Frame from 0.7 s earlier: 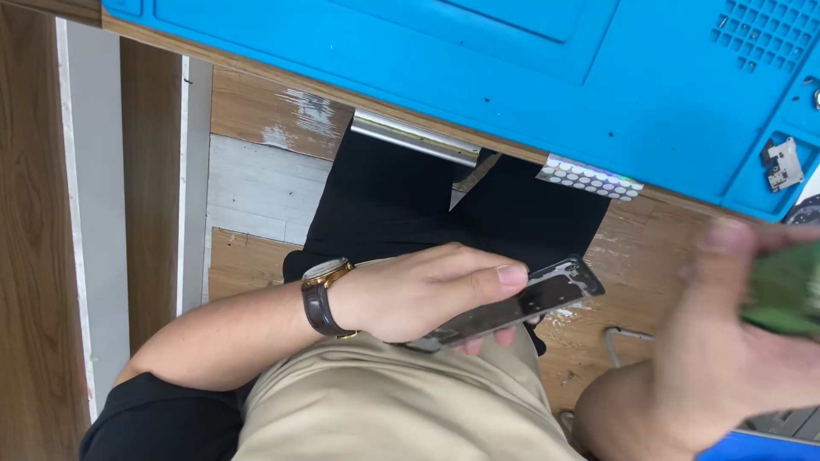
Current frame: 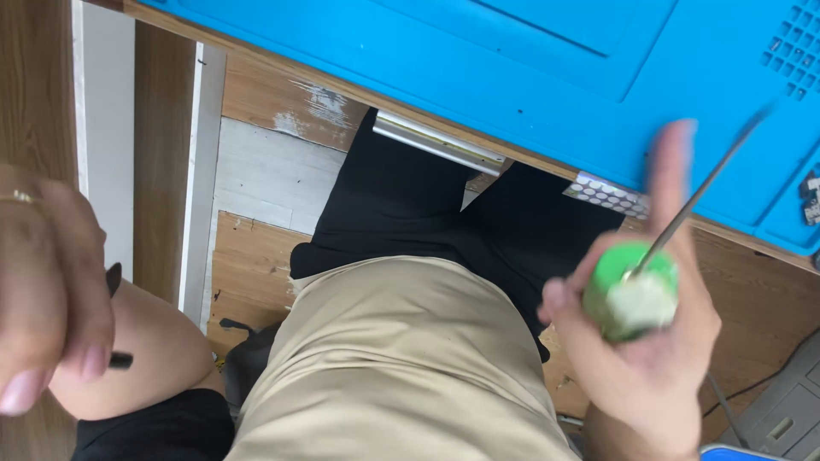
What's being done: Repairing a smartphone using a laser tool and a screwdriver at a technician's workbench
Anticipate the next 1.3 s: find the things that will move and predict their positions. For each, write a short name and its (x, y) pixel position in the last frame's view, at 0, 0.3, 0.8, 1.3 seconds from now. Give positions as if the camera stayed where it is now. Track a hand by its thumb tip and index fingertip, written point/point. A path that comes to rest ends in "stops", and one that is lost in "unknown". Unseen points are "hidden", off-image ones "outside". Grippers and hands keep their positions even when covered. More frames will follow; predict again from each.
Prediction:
black smartphone frame: (110, 320) (111, 223) (113, 29) (112, 61)
green rotary tool with metal rod: (632, 289) (636, 251) (615, 299) (575, 257)
right hand: (560, 286)/(588, 300) (544, 264)/(585, 251) (538, 283)/(585, 266) (514, 244)/(550, 224)

